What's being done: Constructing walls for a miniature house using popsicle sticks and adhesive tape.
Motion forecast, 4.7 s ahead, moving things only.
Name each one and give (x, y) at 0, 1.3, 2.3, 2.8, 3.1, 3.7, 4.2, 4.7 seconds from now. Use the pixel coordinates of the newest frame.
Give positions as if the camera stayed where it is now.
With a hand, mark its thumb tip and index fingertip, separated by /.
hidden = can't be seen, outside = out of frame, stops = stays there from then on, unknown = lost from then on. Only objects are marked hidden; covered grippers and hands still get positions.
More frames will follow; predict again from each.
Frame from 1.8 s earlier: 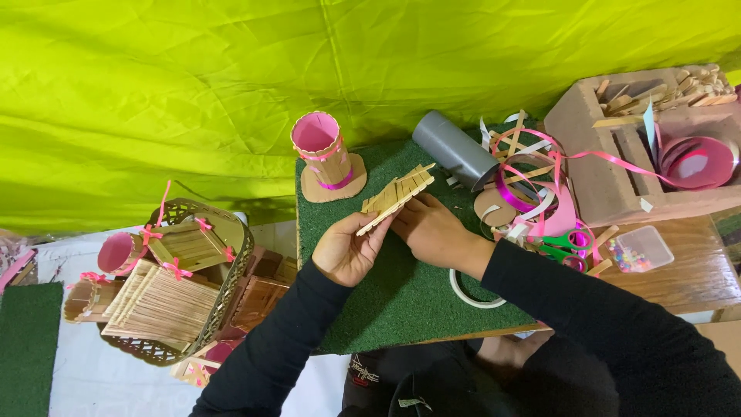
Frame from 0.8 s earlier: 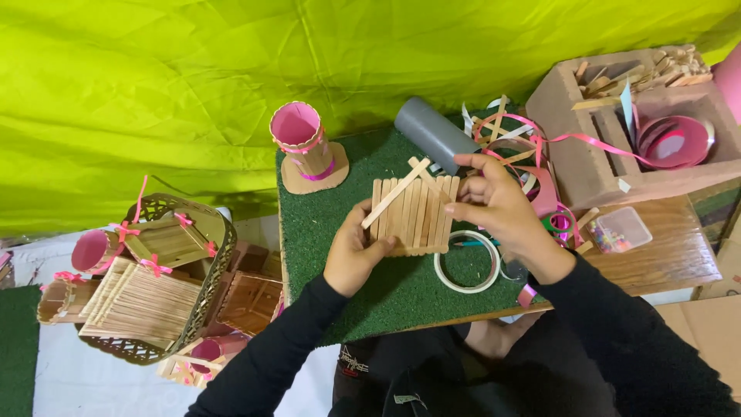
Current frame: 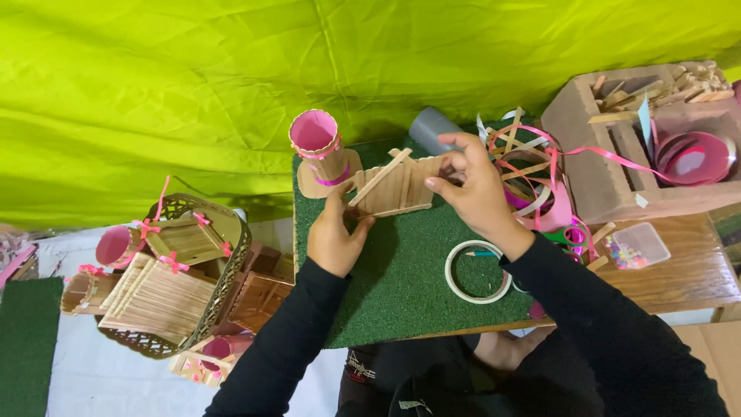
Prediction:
house-shaped popsicle stick wall panel: (396, 186) (356, 182) stops
left hand: (374, 222)/(351, 183) (319, 222)/(302, 198) (461, 210)/(464, 205) (459, 209)/(440, 216) (465, 201)/(463, 202) (460, 209)/(455, 211) stops
right hand: (426, 183)/(443, 136) (426, 184)/(420, 134) (508, 228)/(508, 225) (551, 191)/(550, 182) (566, 197)/(562, 195) (488, 226)/(495, 224) (512, 209)/(516, 205) (518, 211)/(518, 208)

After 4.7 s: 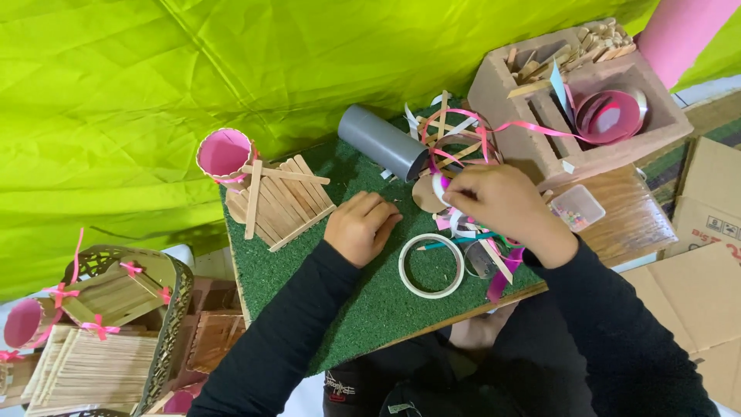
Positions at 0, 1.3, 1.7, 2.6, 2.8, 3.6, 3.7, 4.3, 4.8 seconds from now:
green and pink scissors: hidden (479, 226) (481, 232) (473, 251) stops
white adhesive tape roll: (431, 265) (431, 265) (410, 259) (409, 259) (404, 256) stops
pink paper scrap: (484, 187) (484, 187) (484, 187) (475, 205) (484, 199) (469, 206) (472, 204) (469, 206) (430, 201)
left hand: (396, 208)/(394, 210) (391, 240)/(397, 227) (387, 240)/(398, 226) (396, 235)/(395, 225) (392, 234)/(394, 225) (387, 230)/(393, 223) (387, 232)/(393, 223) stops
right hand: (451, 199)/(451, 195) (479, 236)/(484, 220) (474, 239)/(478, 226) (493, 213)/(492, 206) (510, 181)/(508, 175) (491, 216)/(492, 213) (496, 213)/(499, 210) (497, 229)/(501, 226) (520, 224)/(527, 222)

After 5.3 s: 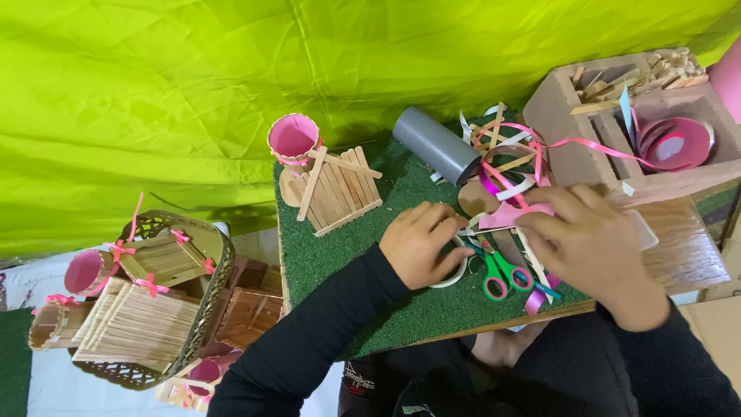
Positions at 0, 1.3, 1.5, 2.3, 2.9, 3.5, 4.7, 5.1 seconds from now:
single wooden popsicle stick: (496, 228) (415, 203) (393, 199) (338, 174) (329, 170) (328, 169) (353, 171) (411, 199)
left hand: (469, 249)/(461, 222) (392, 209)/(394, 215) (368, 202)/(373, 196) (297, 178)/(252, 162) (312, 187)/(269, 162) (309, 186)/(269, 163) (299, 183)/(250, 168) (398, 215)/(394, 206)
right hand: (533, 220)/(529, 219) (441, 198)/(435, 199) (417, 194)/(414, 194) (373, 160)/(369, 157) (362, 161)/(360, 152) (361, 158)/(367, 139) (389, 155)/(391, 138) (431, 187)/(433, 176)

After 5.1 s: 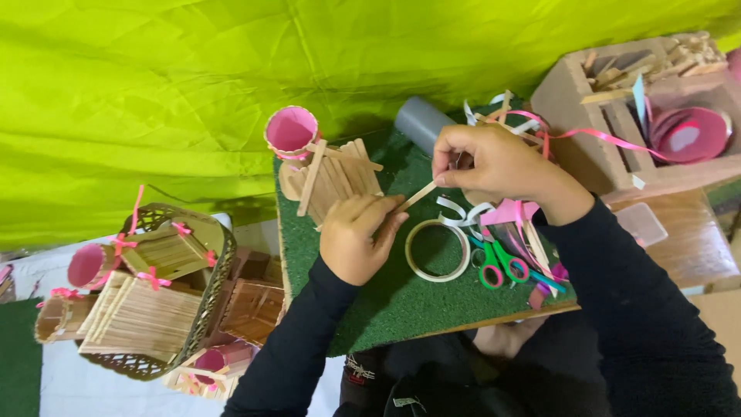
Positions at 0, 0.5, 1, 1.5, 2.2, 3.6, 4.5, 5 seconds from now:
single wooden popsicle stick: (418, 196) (449, 214) (468, 234) (469, 234) (467, 233) (435, 238) stops
single wooden popsicle stick: (504, 110) (504, 110) (504, 110) (504, 110) (507, 118) (435, 154) (349, 158) (344, 159)
left hand: (405, 212)/(401, 203) (432, 227)/(439, 214) (458, 237)/(459, 230) (453, 229)/(459, 222) (449, 227)/(454, 219) (392, 198)/(388, 181) (313, 174)/(271, 157) (318, 178)/(278, 155)
right hand: (440, 183)/(442, 171) (566, 238)/(567, 232) (551, 248)/(557, 247) (565, 236)/(547, 221) (522, 97)/(525, 104) (460, 141)/(435, 150) (365, 147)/(365, 147) (358, 151)/(360, 151)

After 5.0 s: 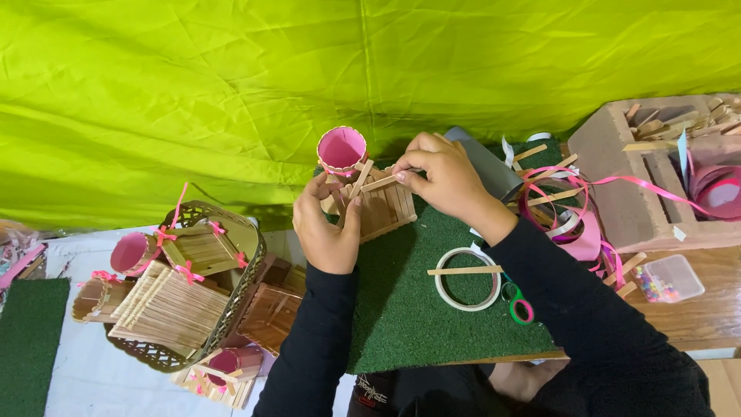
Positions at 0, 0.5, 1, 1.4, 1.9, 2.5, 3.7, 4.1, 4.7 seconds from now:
house-shaped popsicle stick wall panel: (380, 203) (380, 203) (380, 203) (380, 203) (380, 203) (380, 203) (401, 204) stops
single wooden popsicle stick: (382, 183) (381, 184) (381, 185) (386, 185) (390, 184) (391, 183) (405, 180) (412, 182) (419, 192)
left hand: (358, 199)/(325, 174) (356, 198)/(325, 175) (355, 197)/(326, 173) (354, 198)/(326, 172) (356, 197)/(326, 173) (357, 197)/(327, 173) (380, 173)/(383, 182) (379, 175)/(387, 188) (381, 194)/(388, 198)
right hand: (399, 178)/(400, 177) (397, 179)/(401, 179) (397, 182)/(400, 180) (396, 186)/(398, 180) (396, 186)/(399, 176) (397, 182)/(414, 150) (404, 182)/(421, 155) (403, 188)/(413, 166) (414, 196)/(417, 192)

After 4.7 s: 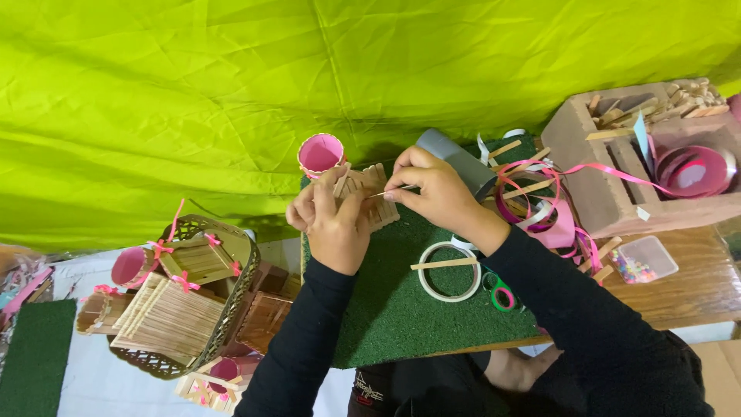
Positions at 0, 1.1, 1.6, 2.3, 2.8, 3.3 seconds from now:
green and pink scissors: (501, 291) (522, 289) (577, 287) (624, 177) (609, 167) (640, 153)
white adhesive tape roll: (449, 271) (449, 271) (449, 271) (516, 245) (515, 250) (516, 259)
single wooden popsicle stick: (446, 263) (446, 263) (446, 263) (518, 251) (520, 275) (522, 297)
single wooden popsicle stick: (391, 191) (481, 203) (475, 200) (469, 193) (530, 274) (532, 279)
left hand: (355, 195)/(362, 198) (455, 234)/(461, 232) (447, 231)/(454, 227) (443, 224)/(450, 220) (490, 280)/(492, 279) (492, 284)/(491, 281)
right hand: (389, 195)/(391, 191) (534, 304)/(532, 272) (597, 309)/(585, 278) (622, 195)/(607, 161) (627, 177)/(600, 136) (664, 185)/(634, 126)

